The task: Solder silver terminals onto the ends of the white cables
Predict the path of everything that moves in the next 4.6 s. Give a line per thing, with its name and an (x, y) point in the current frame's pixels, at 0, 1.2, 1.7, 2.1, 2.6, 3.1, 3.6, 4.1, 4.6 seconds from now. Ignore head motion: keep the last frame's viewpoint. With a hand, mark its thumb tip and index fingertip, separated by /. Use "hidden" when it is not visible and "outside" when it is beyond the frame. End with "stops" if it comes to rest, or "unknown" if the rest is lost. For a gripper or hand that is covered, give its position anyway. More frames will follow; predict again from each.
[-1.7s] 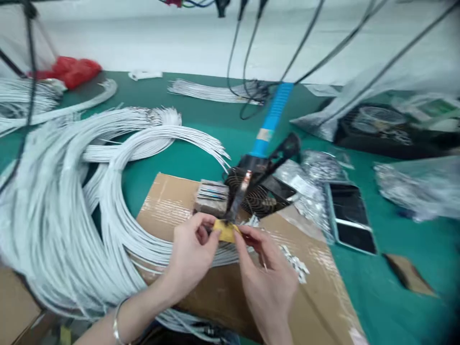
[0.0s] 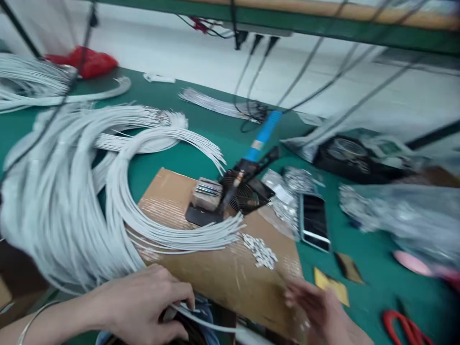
white cable: (201, 322) (222, 267) (228, 277) (234, 289) (234, 286) (232, 291) (232, 288) (231, 282) (221, 284)
thin solder wire: hidden (281, 300) (274, 295) (301, 305) (284, 313) (287, 331) (309, 308) (279, 315) (278, 318)
left hand: (183, 325)/(190, 315) (230, 261)/(226, 271) (233, 273)/(226, 289) (244, 283)/(234, 302) (240, 280)/(228, 300) (240, 284)/(226, 306) (239, 284)/(228, 299) (244, 281)/(223, 289) (235, 287)/(220, 292)
right hand: (306, 278)/(293, 274) (253, 267)/(245, 266) (239, 271)/(235, 271) (264, 273)/(256, 280) (244, 284)/(241, 276) (247, 292)/(237, 286) (279, 275)/(274, 274) (244, 284)/(235, 276) (238, 287)/(234, 281)

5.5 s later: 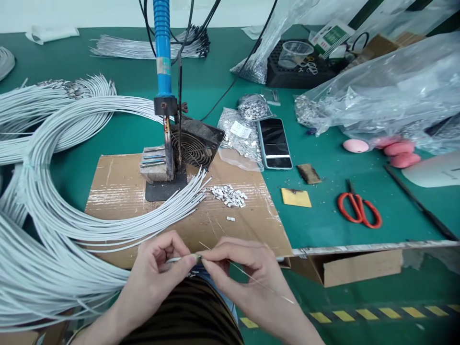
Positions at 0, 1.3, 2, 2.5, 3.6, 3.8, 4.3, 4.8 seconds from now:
white cable: (181, 259) (181, 256) (184, 239) (184, 235) (186, 245) (187, 246) (180, 258) (180, 257)
thin solder wire: (248, 275) (251, 261) (230, 262) (231, 252) (233, 249) (233, 250) (241, 258) (237, 235)
left hand: (198, 251)/(185, 266) (195, 252)/(190, 267) (189, 229)/(187, 245) (189, 227)/(186, 241) (196, 235)/(182, 252) (194, 236)/(180, 253) (198, 250)/(185, 264) (204, 261)/(189, 269)
right hand: (203, 258)/(191, 266) (203, 249)/(197, 261) (194, 239)/(185, 238) (196, 237)/(187, 229) (195, 242)/(185, 235) (196, 245)/(184, 236) (201, 255)/(188, 258) (201, 252)/(197, 253)

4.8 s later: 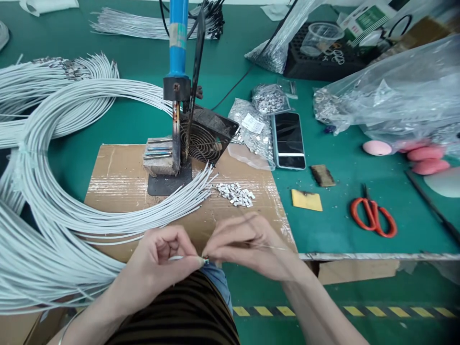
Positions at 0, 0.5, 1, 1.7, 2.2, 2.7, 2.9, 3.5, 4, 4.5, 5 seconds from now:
white cable: (183, 258) (180, 244) (179, 242) (179, 231) (178, 233) (177, 234) (177, 232) (177, 231) (178, 232) (172, 224) (173, 224)
thin solder wire: (248, 240) (234, 243) (235, 238) (234, 247) (235, 248) (237, 246) (239, 249) (236, 253) (237, 255) (291, 242) (282, 259)
left hand: (209, 263)/(192, 270) (198, 235)/(193, 244) (197, 230)/(191, 241) (193, 223)/(188, 228) (196, 221)/(186, 232) (199, 223)/(187, 234) (199, 221)/(187, 232) (198, 220)/(187, 231) (197, 223)/(188, 233) (190, 216)/(179, 226) (195, 219)/(187, 223)
right hand: (207, 254)/(202, 256) (209, 233)/(210, 251) (220, 222)/(218, 248) (201, 227)/(191, 222) (200, 229)/(193, 227) (199, 231)/(193, 229) (202, 230)/(196, 227) (206, 234)/(197, 227) (204, 236)/(196, 229) (255, 214)/(248, 212) (238, 225)/(237, 227)

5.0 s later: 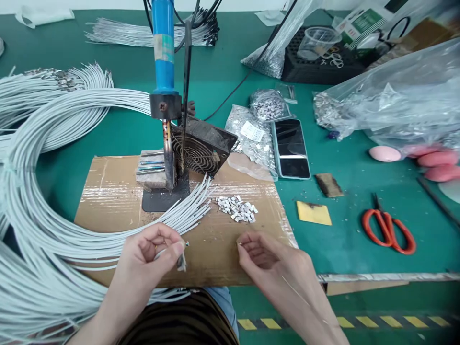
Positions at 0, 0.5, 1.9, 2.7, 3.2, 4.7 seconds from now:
white cable: (167, 251) (170, 247) (169, 235) (154, 209) (153, 204) (151, 202)
thin solder wire: (291, 287) (250, 262) (232, 257) (213, 231) (210, 220) (209, 221)
small silver terminal: (239, 243) (203, 238) (195, 224) (172, 193) (170, 190) (169, 188)
left hand: (192, 244)/(182, 249) (194, 240)/(186, 247) (190, 230)/(182, 236) (174, 201)/(168, 205) (168, 194)/(164, 200) (167, 193)/(162, 198)
right hand: (240, 245)/(239, 247) (206, 234)/(200, 236) (224, 228)/(213, 213) (190, 207)/(192, 221) (185, 201)/(189, 213) (185, 198)/(187, 211)

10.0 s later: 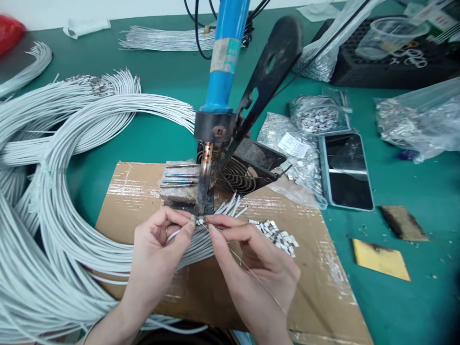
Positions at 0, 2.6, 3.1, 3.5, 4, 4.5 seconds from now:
thin solder wire: (250, 271) hidden hidden hidden outside outside
right hand: (213, 229)/(214, 246) outside (380, 279)/(392, 272) outside/(373, 302) (222, 327)/(220, 324) (255, 318)/(256, 340)

